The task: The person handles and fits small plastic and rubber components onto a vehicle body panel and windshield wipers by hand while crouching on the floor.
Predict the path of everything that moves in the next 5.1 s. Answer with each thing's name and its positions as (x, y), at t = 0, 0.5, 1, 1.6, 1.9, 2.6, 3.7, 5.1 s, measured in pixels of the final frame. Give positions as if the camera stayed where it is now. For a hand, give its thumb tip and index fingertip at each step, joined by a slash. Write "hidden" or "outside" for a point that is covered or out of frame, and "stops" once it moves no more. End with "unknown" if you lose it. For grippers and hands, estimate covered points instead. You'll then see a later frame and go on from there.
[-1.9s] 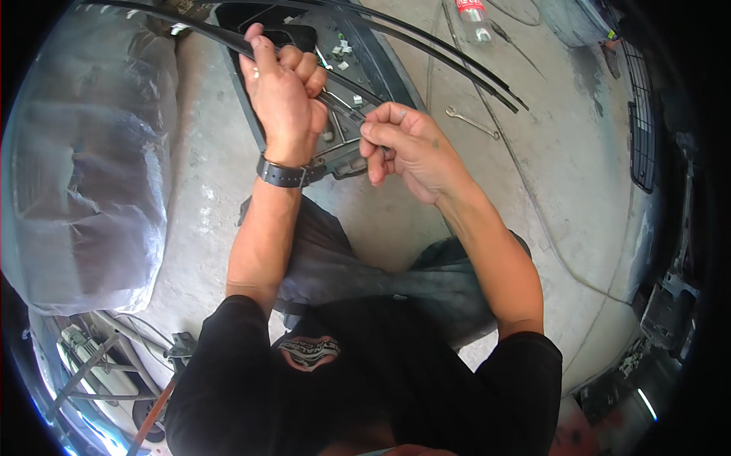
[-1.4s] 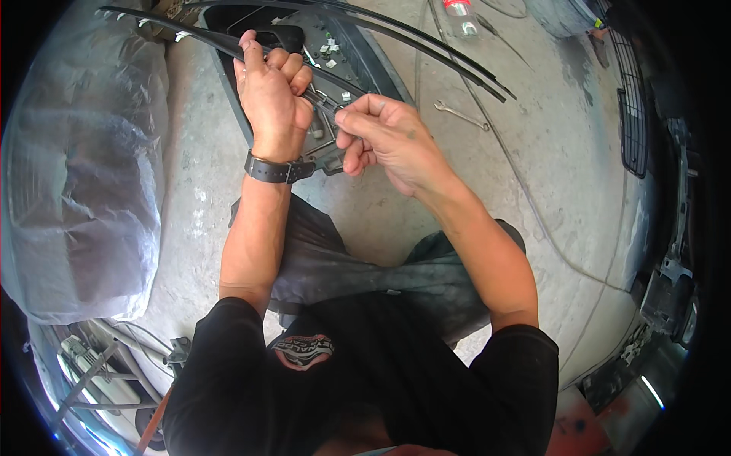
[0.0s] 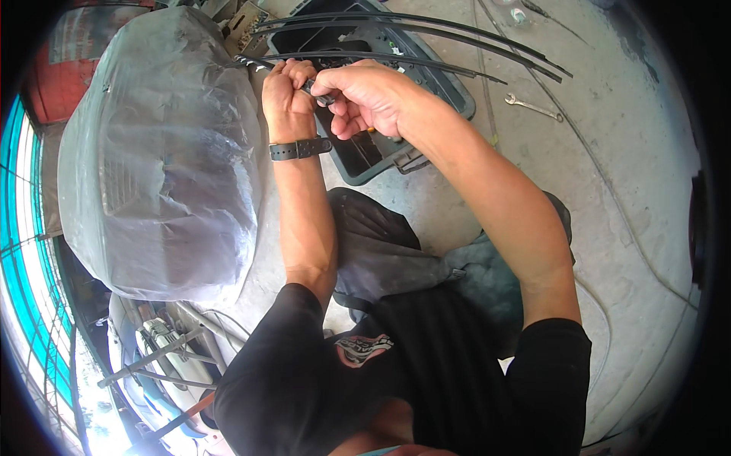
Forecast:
long black trim strip with white clips: (267, 67) (259, 70) (255, 71) (257, 67) (262, 67) (240, 72) (250, 62) (248, 64)
small black plastic trim end clip: (328, 98) (335, 94) (339, 78) (349, 64) (354, 70) (333, 74) (304, 86) (305, 83)
left hand: (283, 55)/(283, 65) (280, 58)/(276, 69) (289, 41)/(294, 48) (295, 31)/(299, 38) (300, 34)/(302, 41) (267, 42)/(282, 57) (264, 54)/(270, 48) (277, 52)/(282, 48)
right hand: (313, 87)/(326, 98) (336, 109)/(337, 85) (357, 81)/(347, 69) (367, 67)/(356, 59) (375, 68)/(358, 60) (371, 91)/(339, 82) (324, 79)/(325, 81) (321, 97)/(325, 85)

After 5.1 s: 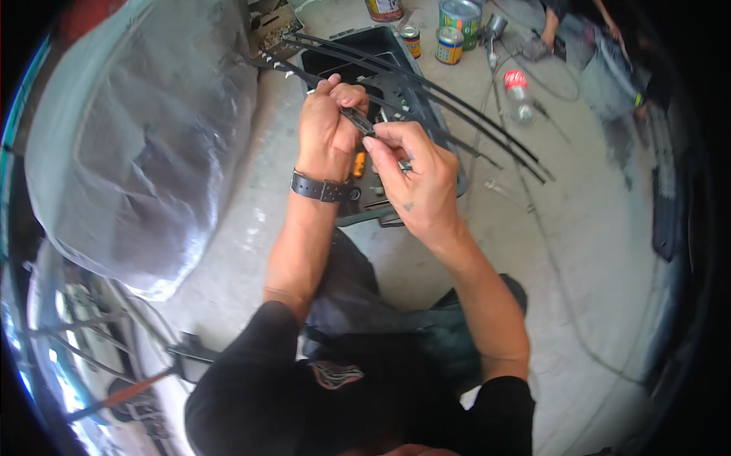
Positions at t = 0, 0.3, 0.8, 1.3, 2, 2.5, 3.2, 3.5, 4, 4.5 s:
long black trim strip with white clips: (308, 79) (304, 89) (307, 90) (304, 93) (305, 96) (289, 85) (248, 64) (237, 73) (242, 67) (261, 65)
small black plastic trim end clip: (365, 127) (392, 124) (409, 117) (402, 128) (397, 132) (356, 150) (350, 174) (346, 166) (371, 160) (401, 175)
left hand: (329, 76)/(336, 75) (350, 74)/(354, 78) (342, 78)/(359, 76) (341, 81)/(360, 77) (341, 85)/(362, 81) (311, 95)/(333, 87) (260, 87)/(289, 49) (243, 93)/(274, 53) (251, 96)/(297, 60) (271, 84)/(305, 70)
right hand: (373, 145)/(383, 138) (401, 135)/(401, 118) (419, 123)/(420, 116) (415, 135)/(410, 128) (407, 134)/(410, 122) (371, 159)/(402, 128) (352, 186)/(374, 161) (354, 176)/(351, 171) (381, 164)/(375, 170) (392, 176)/(391, 181)

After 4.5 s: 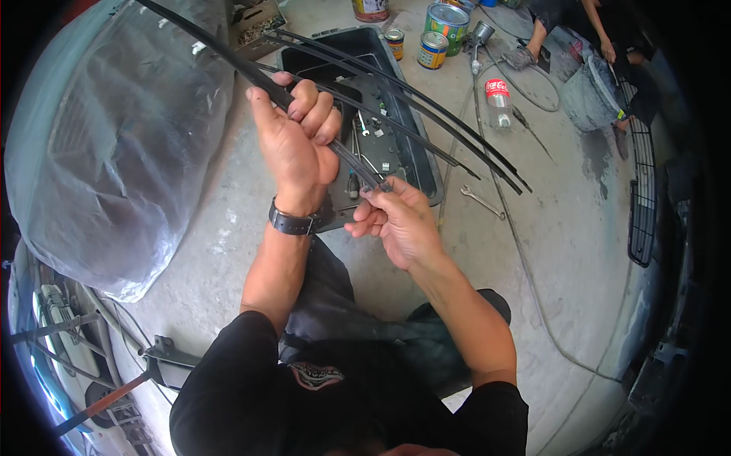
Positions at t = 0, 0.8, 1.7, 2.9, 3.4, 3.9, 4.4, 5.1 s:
long black trim strip with white clips: (249, 71) (358, 49) (404, 126) (447, 100) (447, 100) hidden hidden hidden
small black plastic trim end clip: (380, 187) (449, 169) (504, 166) (504, 214) (495, 385) hidden hidden hidden
left hand: (251, 87)/(290, 75) (328, 94)/(368, 113) (395, 173)/(412, 180) (357, 169)/(355, 164) (313, 197)/(311, 226) unknown
right hand: (371, 189)/(369, 193) (448, 170)/(446, 172) (493, 165)/(489, 169) (505, 215)/(501, 212) (494, 390)/(486, 390) unknown

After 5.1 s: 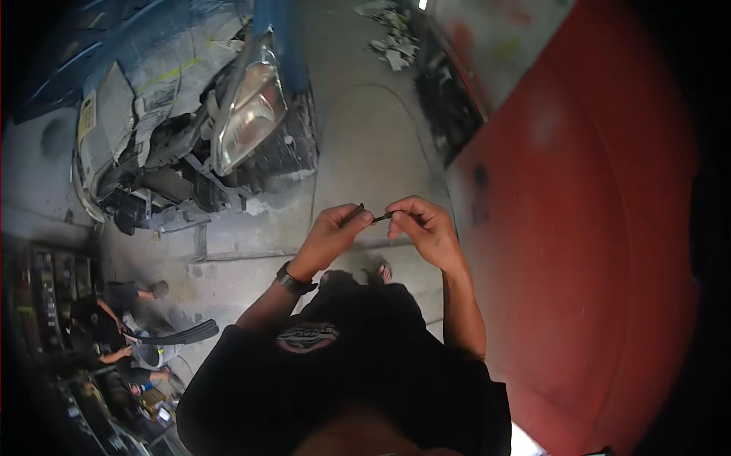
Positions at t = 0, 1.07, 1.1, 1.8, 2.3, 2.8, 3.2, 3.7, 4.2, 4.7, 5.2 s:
small black plastic trim end clip: (383, 217) outside outside outside outside outside outside outside outside outside outside
small black plastic trim end clip: (353, 213) outside outside outside outside outside outside outside outside stops
left hand: (368, 220)/(370, 228) outside outside outside outside outside outside outside outside outside outside
right hand: (398, 214)/(390, 213) outside outside outside outside outside outside outside outside outside outside

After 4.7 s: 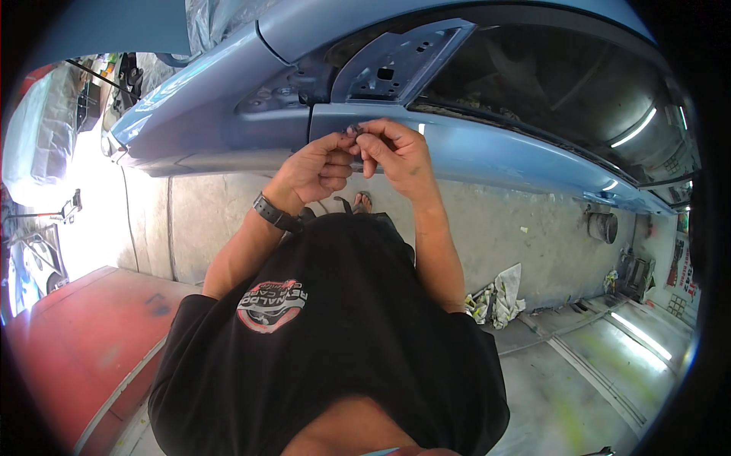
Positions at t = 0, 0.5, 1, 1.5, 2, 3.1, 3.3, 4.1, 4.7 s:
small black plastic trim end clip: (358, 130) (367, 117) (383, 128) (390, 142) (398, 146) hidden hidden hidden hidden
small black plastic trim end clip: (319, 124) (333, 130) (338, 127) (335, 125) (338, 127) (352, 117) (357, 116) (347, 103) (349, 103)
left hand: (348, 138)/(347, 150) (345, 129)/(358, 134) (331, 127)/(361, 127) (329, 125)/(339, 119) (326, 121)/(326, 121) (327, 112)/(331, 110) (332, 115)/(336, 109) (330, 106)/(325, 96) (331, 112)/(323, 103)
right hand: (363, 138)/(354, 130) (368, 125)/(366, 128) (385, 127)/(381, 134) (381, 153)/(391, 139) (394, 147)/(392, 134) (374, 116)/(369, 128) (377, 113)/(371, 130) (369, 103)/(370, 100) (371, 102)/(372, 100)

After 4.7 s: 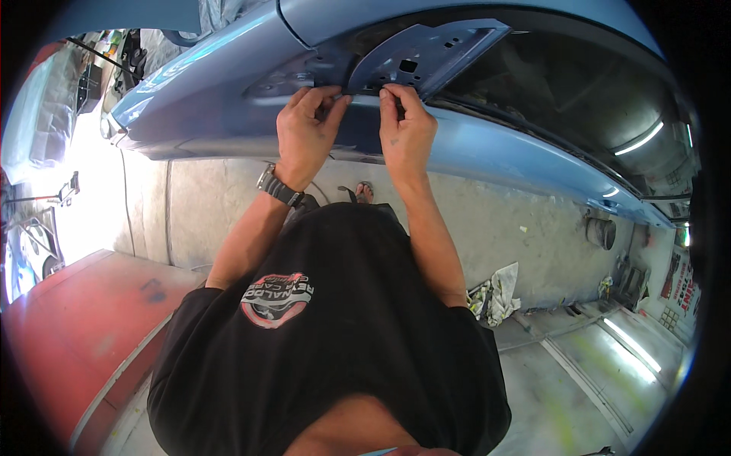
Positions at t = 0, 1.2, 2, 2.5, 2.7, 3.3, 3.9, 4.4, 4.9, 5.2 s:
left hand: (344, 100)/(336, 90) (348, 97)/(339, 90) (339, 97)/(333, 91) (334, 102)/(329, 97) (337, 101)/(331, 96) (344, 102)/(337, 94) (342, 104)/(335, 91) (343, 117)/(338, 100) (348, 106)/(346, 96) (347, 102)/(345, 95)
right hand: (387, 93)/(388, 90) (385, 124)/(389, 101) (375, 123)/(381, 98) (371, 127)/(380, 98) (372, 128)/(384, 95) (373, 128)/(387, 96) (385, 121)/(396, 103) stops

